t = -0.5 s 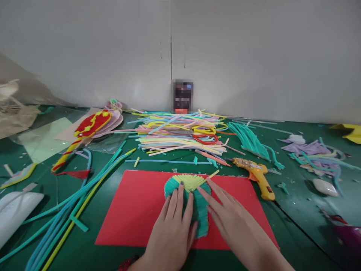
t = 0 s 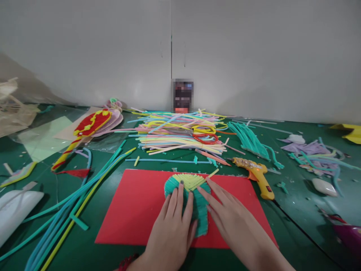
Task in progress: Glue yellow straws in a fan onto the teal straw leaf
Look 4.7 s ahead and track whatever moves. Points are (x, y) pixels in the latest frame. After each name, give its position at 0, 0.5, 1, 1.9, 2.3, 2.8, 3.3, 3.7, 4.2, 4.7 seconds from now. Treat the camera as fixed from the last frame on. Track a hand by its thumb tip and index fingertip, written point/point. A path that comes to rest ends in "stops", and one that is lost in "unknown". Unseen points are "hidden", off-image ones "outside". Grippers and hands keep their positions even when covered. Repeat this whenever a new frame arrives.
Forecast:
left hand: (191, 216)/(193, 194) (192, 216)/(193, 194) (191, 216)/(193, 194) (191, 216)/(193, 194) (192, 216)/(193, 194) (192, 216)/(193, 194) (194, 217)/(192, 195) (197, 217)/(193, 194) (193, 217)/(193, 194) (198, 219)/(191, 194)
right hand: (214, 206)/(198, 188) (215, 206)/(198, 189) (215, 205)/(198, 189) (211, 204)/(199, 186) (213, 207)/(198, 189) (212, 206)/(200, 189) (218, 210)/(195, 191) (212, 207)/(198, 188) (211, 202)/(202, 184) (207, 187)/(213, 196)

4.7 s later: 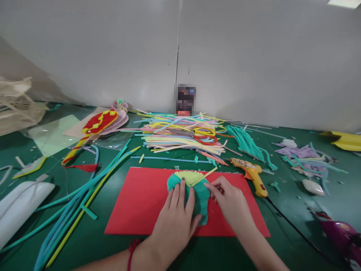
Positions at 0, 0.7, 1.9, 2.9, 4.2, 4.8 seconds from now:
pale yellow straw: (205, 176) (204, 178) (207, 174) (208, 174) (212, 173) (215, 180)
left hand: (198, 211)/(192, 189) (172, 173)/(172, 174) (173, 171)/(174, 173) (175, 172)/(173, 171) (179, 176)/(180, 176) (181, 180)/(180, 183)
right hand: (207, 184)/(211, 192) (211, 171)/(209, 182) (193, 183)/(196, 164) (191, 183)/(196, 167) (194, 180)/(199, 166) (191, 184)/(195, 170)

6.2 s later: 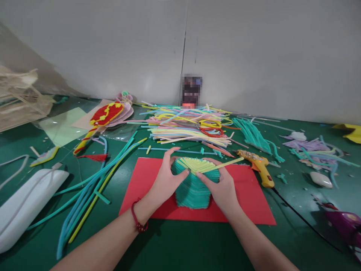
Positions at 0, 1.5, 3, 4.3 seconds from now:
pale yellow straw: (220, 166) (216, 162) (176, 191) (176, 196)
yellow hot glue gun: (259, 163) (259, 163) (259, 163) (275, 158)
left hand: (188, 169)/(181, 151) (182, 161)/(186, 159) (155, 149)/(166, 161) (182, 164)/(184, 176)
right hand: (198, 172)/(202, 161) (198, 172)/(202, 156) (184, 182)/(175, 171) (273, 163)/(271, 162)

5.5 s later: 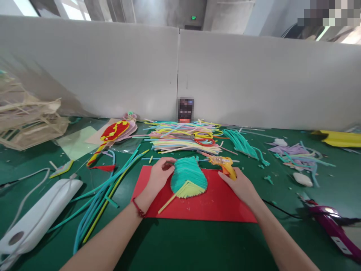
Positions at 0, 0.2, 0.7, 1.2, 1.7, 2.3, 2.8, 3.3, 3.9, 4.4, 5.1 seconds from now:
pale yellow straw: (172, 198) (172, 198) (177, 194) (181, 191) (174, 197) stops
yellow hot glue gun: (225, 164) (228, 163) (227, 167) (226, 167) (221, 170) (215, 171) (214, 171) (214, 171) (216, 172) (218, 172) (220, 173)
left hand: (174, 167)/(176, 162) (172, 166)/(175, 162) (193, 186)/(198, 183) (193, 188)/(196, 189) (191, 180)/(191, 180) stops
right hand: (221, 172)/(226, 173) (222, 172)/(228, 172) (220, 177)/(229, 173) (220, 177)/(229, 174) (219, 182)/(227, 173) (215, 183)/(219, 172) (216, 183)/(219, 172) (216, 183)/(218, 172) (219, 183)/(220, 172) (222, 184)/(222, 173) (225, 184)/(224, 173)

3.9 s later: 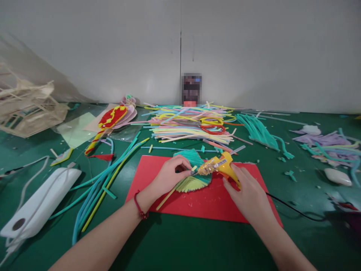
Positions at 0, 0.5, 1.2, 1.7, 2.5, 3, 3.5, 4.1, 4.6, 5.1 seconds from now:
pale yellow straw: (173, 190) (172, 191) (172, 191) (172, 191) (171, 192) (172, 191) (171, 191) (172, 192) (192, 175) (192, 175)
yellow hot glue gun: (223, 166) (226, 166) (229, 167) (231, 168) (236, 169) (238, 170) (241, 167) (256, 161) stops
left hand: (191, 172)/(190, 173) (191, 171)/(190, 172) (191, 172)/(190, 173) (191, 172)/(190, 173) (191, 172)/(190, 173) (191, 172)/(190, 174) (192, 172)/(191, 174) (189, 166)/(192, 165) (189, 187)/(188, 177) (186, 182)/(188, 175)
right hand: (226, 177)/(228, 165) (229, 178)/(230, 166) (234, 179)/(233, 166) (237, 180)/(236, 166) (243, 182)/(241, 169) (246, 182)/(242, 170) (244, 179)/(244, 168) (250, 166)/(250, 163) (212, 181)/(208, 178) (209, 183)/(202, 179)

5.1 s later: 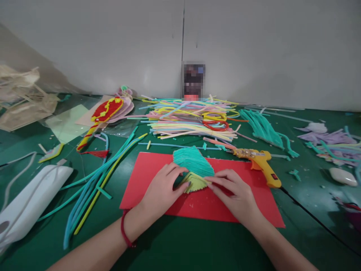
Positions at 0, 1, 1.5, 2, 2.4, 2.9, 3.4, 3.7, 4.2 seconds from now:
left hand: (187, 181)/(189, 174) (188, 182)/(191, 176) (188, 182)/(193, 177) (189, 183)/(193, 177) (188, 182)/(192, 177) (199, 201)/(201, 184) (191, 192)/(198, 185) stops
right hand: (212, 183)/(204, 179) (213, 182)/(210, 183) (214, 183)/(212, 184) stops

